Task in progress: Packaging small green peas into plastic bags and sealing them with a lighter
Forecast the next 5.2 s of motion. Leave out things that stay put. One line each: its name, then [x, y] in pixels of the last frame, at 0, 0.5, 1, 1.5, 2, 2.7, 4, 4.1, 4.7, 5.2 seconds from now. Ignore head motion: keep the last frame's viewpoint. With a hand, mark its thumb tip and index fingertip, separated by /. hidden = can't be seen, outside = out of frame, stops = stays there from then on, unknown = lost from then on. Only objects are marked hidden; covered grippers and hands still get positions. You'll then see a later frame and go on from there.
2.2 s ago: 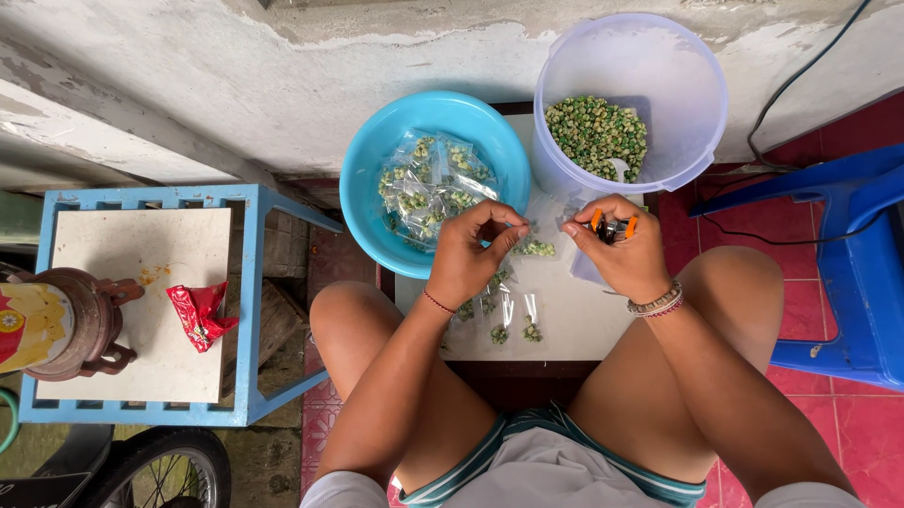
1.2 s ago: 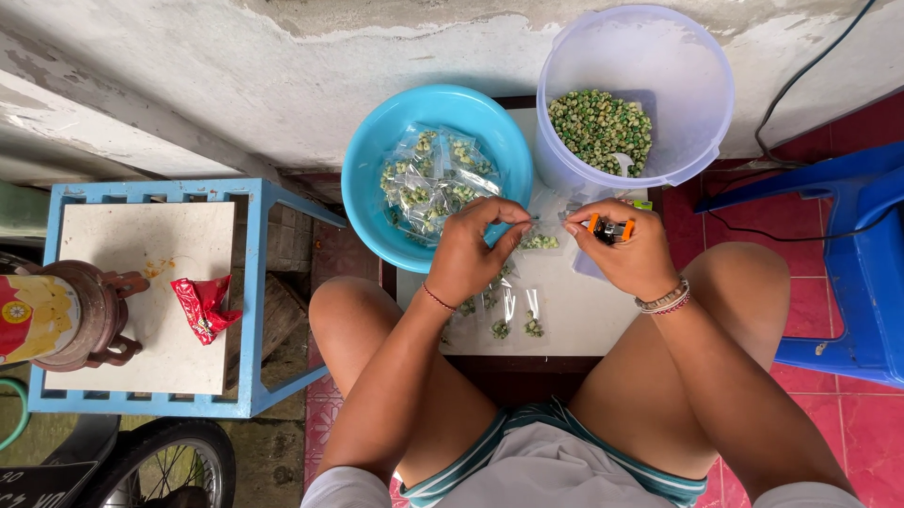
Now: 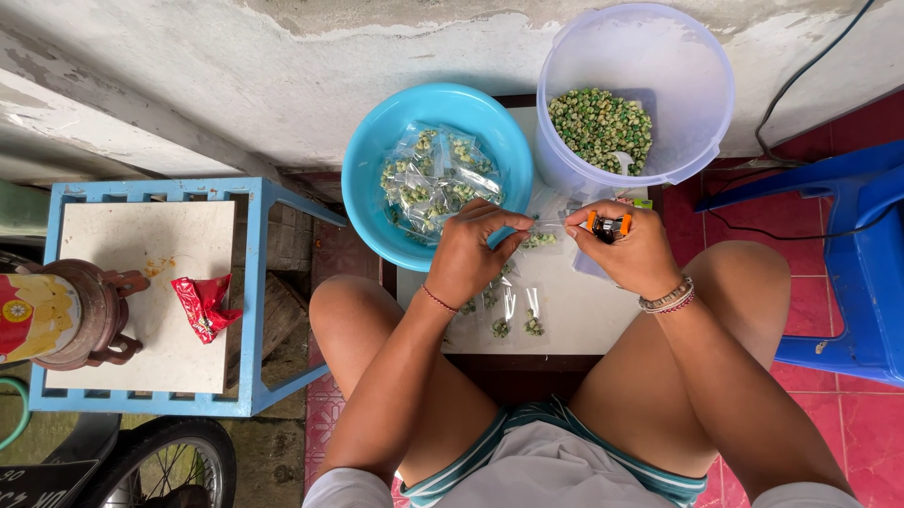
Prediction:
small orange stapler: [607, 224] [582, 234] [595, 226] [615, 222] [594, 225] [566, 245] [570, 244] stops
left hand: [525, 231]/[530, 223] [522, 228]/[528, 225] [527, 233]/[531, 229] [546, 248]/[540, 212] [540, 236]/[537, 231] [540, 242]/[538, 238] [543, 246]/[541, 240] [544, 247]/[542, 240] [542, 239]/[536, 230] [534, 231]/[529, 233]
right hand: [572, 226]/[568, 214] [571, 233]/[566, 221] [577, 232]/[571, 224] [577, 227]/[575, 212] [573, 242]/[567, 210] [545, 268]/[548, 231] [547, 259]/[551, 237] [548, 260]/[554, 239] [554, 252]/[559, 234] [548, 255]/[552, 229]

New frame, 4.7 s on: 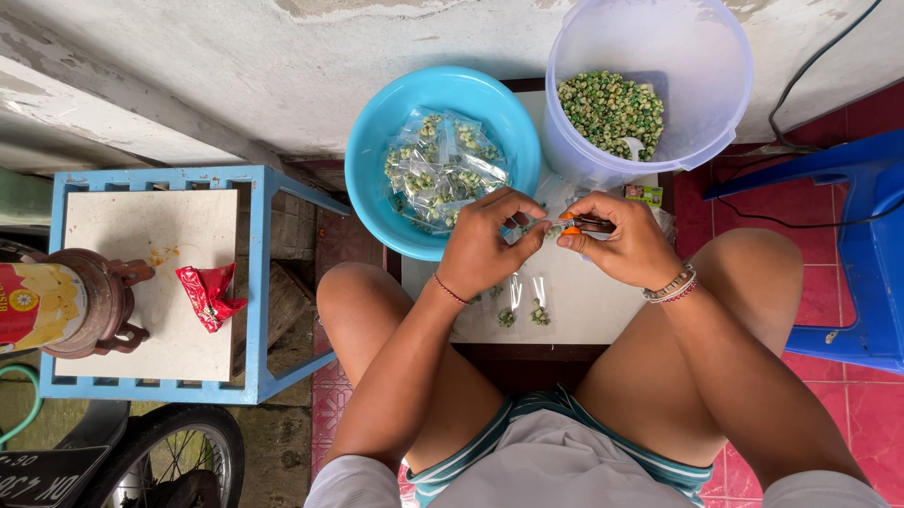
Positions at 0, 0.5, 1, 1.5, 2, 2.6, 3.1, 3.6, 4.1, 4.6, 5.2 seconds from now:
small orange stapler: [583, 224] [579, 226] [573, 231] [574, 230] [572, 231] [573, 231] [574, 232] [575, 232] [573, 229] [584, 213] [555, 275]
small clear bag of peas: [548, 227] [549, 225] [547, 226] [547, 226] [545, 226] [547, 227] [547, 228] [547, 228] [547, 226] [484, 187] [434, 133]
left hand: [548, 226]/[542, 217] [541, 218]/[535, 220] [549, 223]/[545, 223] [554, 222]/[550, 224] [549, 220]/[547, 222] [551, 223]/[549, 225] [553, 225]/[550, 226] [552, 225]/[551, 227] [549, 223]/[550, 225] [459, 184]/[447, 162] [414, 140]/[416, 128]
right hand: [560, 240]/[565, 221] [554, 243]/[558, 216] [554, 248]/[557, 216] [552, 247]/[557, 217] [551, 255]/[557, 219] [549, 250]/[555, 222] [550, 251]/[556, 226] [551, 248]/[557, 224] [552, 246]/[558, 219] [568, 231]/[571, 200] [548, 290]/[546, 273]

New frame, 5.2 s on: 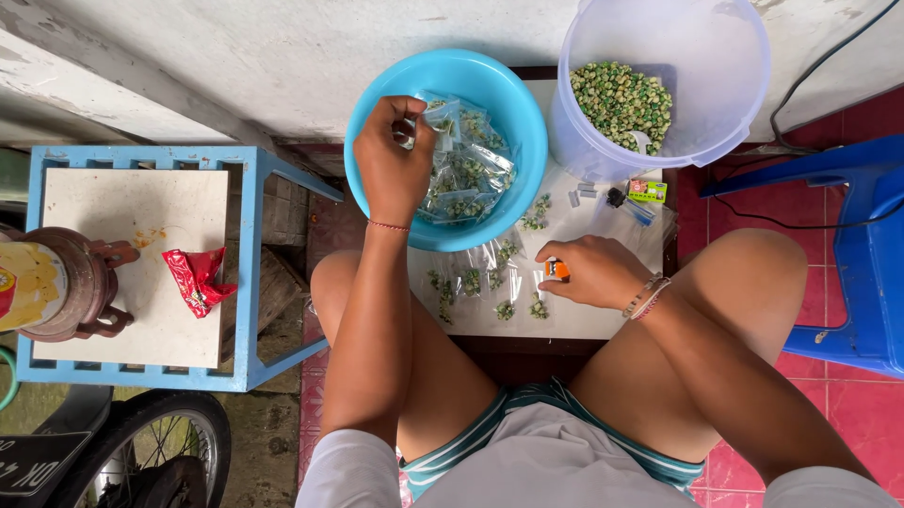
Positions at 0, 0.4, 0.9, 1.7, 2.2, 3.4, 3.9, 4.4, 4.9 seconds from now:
small orange stapler: [557, 270] [549, 276] [584, 245] [604, 296] [603, 304] [600, 325] [616, 321] [598, 310] [625, 254]
small clear bag of peas: [538, 301] [541, 309] [550, 275] [574, 322] [564, 337] [558, 349] [563, 352] [543, 334] [560, 268]
left hand: [419, 125]/[422, 113] [423, 120]/[428, 115] [416, 115]/[403, 96] [534, 319]/[534, 303] [534, 329]/[532, 310] [542, 348]/[543, 345] [543, 333]/[540, 321] [523, 310]/[509, 308] [543, 249]/[547, 244]
right hand: [549, 285]/[547, 267] [551, 285]/[553, 287] [560, 261]/[568, 261] [580, 304]/[581, 296] [574, 312]/[575, 304] [570, 339]/[568, 329] [577, 326]/[579, 310] [570, 312]/[566, 306] [585, 258]/[584, 244]

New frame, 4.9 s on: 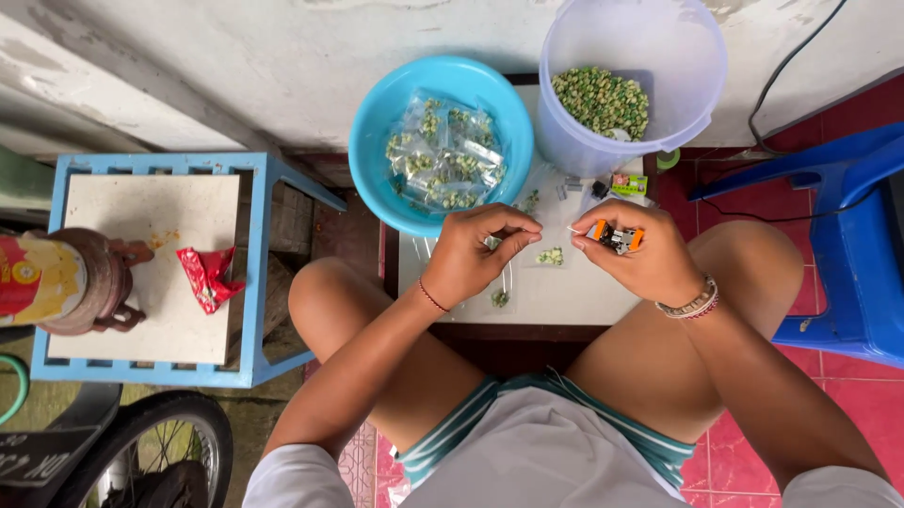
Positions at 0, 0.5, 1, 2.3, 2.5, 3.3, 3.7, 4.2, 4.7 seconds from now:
small orange stapler: [616, 236] [613, 238] [613, 245] [614, 235] [614, 233] [594, 274] [582, 299] [585, 331] [627, 280]
small clear bag of peas: [551, 247] [553, 238] [555, 237] [553, 241] [552, 243] [551, 267] [548, 287] [547, 320] [571, 282]
left hand: [535, 230]/[539, 225] [533, 244]/[537, 226] [533, 241]/[539, 234] [531, 240]/[530, 231] [528, 241]/[529, 230] [527, 274]/[527, 269] [528, 294]/[530, 290] [526, 322]/[531, 320] [554, 286]/[562, 278]
right hand: [577, 241]/[575, 226] [581, 234]/[576, 224] [583, 239]/[581, 238] [580, 236]/[578, 228] [579, 235]/[576, 226] [574, 276]/[571, 263] [571, 298]/[567, 284] [573, 330]/[566, 319] [602, 281]/[595, 269]

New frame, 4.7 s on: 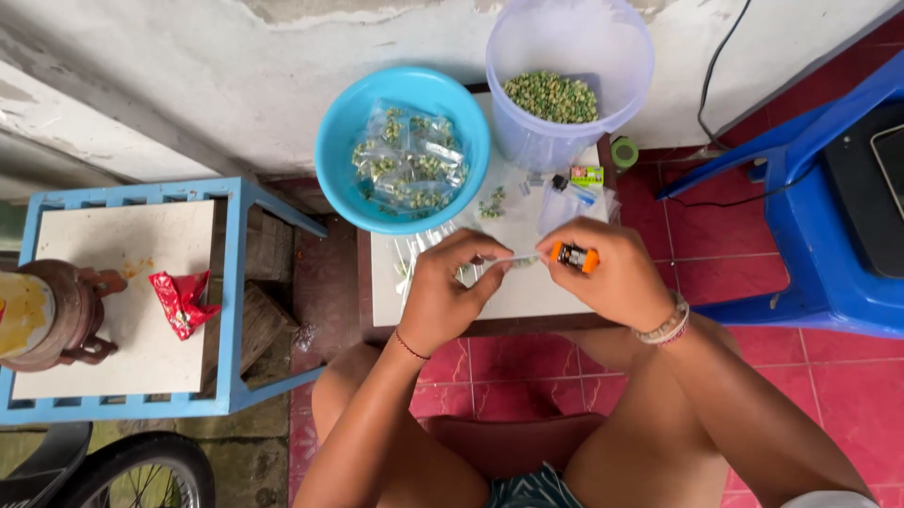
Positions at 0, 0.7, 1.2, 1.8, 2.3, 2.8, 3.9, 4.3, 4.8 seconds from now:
small orange stapler: [573, 255] [570, 216] [578, 195] [590, 195] [590, 195] [570, 180] [525, 201] stops
small clear bag of peas: [523, 261] [514, 217] [515, 193] [529, 192] [534, 195] [503, 192] [494, 201] stops
left hand: [507, 265]/[511, 255] [497, 212]/[486, 210] [493, 188]/[486, 187] [534, 193]/[515, 160] [535, 193]/[525, 180] [511, 186]/[506, 183] [505, 195]/[504, 191] [510, 196]/[508, 191] [513, 196]/[510, 190]
right hand: [553, 261]/[543, 248] [535, 215]/[535, 199] [536, 185]/[539, 172] [549, 183]/[555, 171] [551, 181]/[557, 169] [553, 199]/[552, 159] [514, 215]/[515, 187] stops

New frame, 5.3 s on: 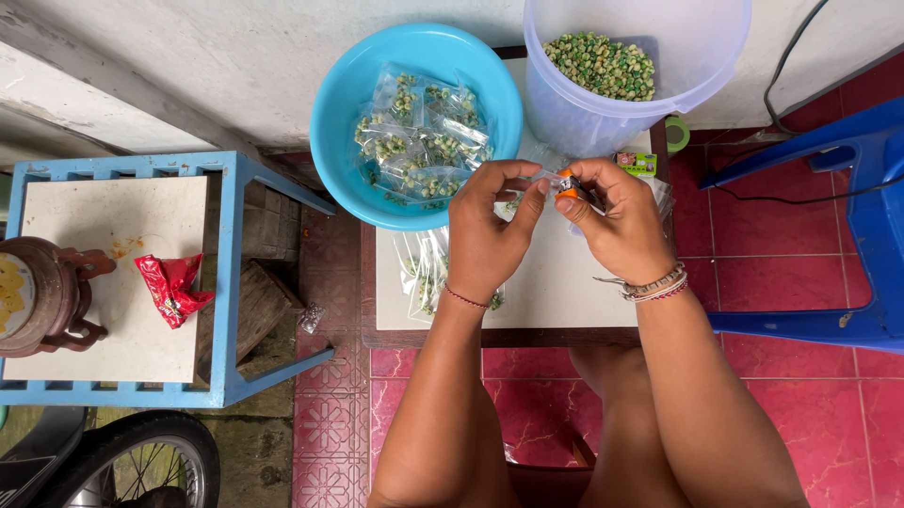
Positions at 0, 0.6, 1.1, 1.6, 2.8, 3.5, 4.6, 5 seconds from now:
small orange stapler: [572, 186] [565, 188] [563, 190] [563, 193] [563, 191] [570, 174] [510, 262] [517, 255]
small clear bag of peas: [534, 190] [538, 190] [537, 197] [539, 197] [537, 195] [529, 187] [392, 155] [409, 159]
left hand: [542, 182]/[535, 170] [534, 179]/[534, 179] [543, 182]/[549, 172] [544, 182]/[553, 175] [542, 180]/[553, 176] [511, 166]/[515, 166] [400, 178]/[394, 168] [406, 181]/[389, 170]
right hand: [556, 200]/[562, 179] [548, 206]/[560, 173] [547, 203]/[553, 179] [551, 202]/[557, 182] [548, 200]/[556, 182] [556, 187]/[568, 161] [501, 274]/[520, 281] [506, 268]/[505, 272]

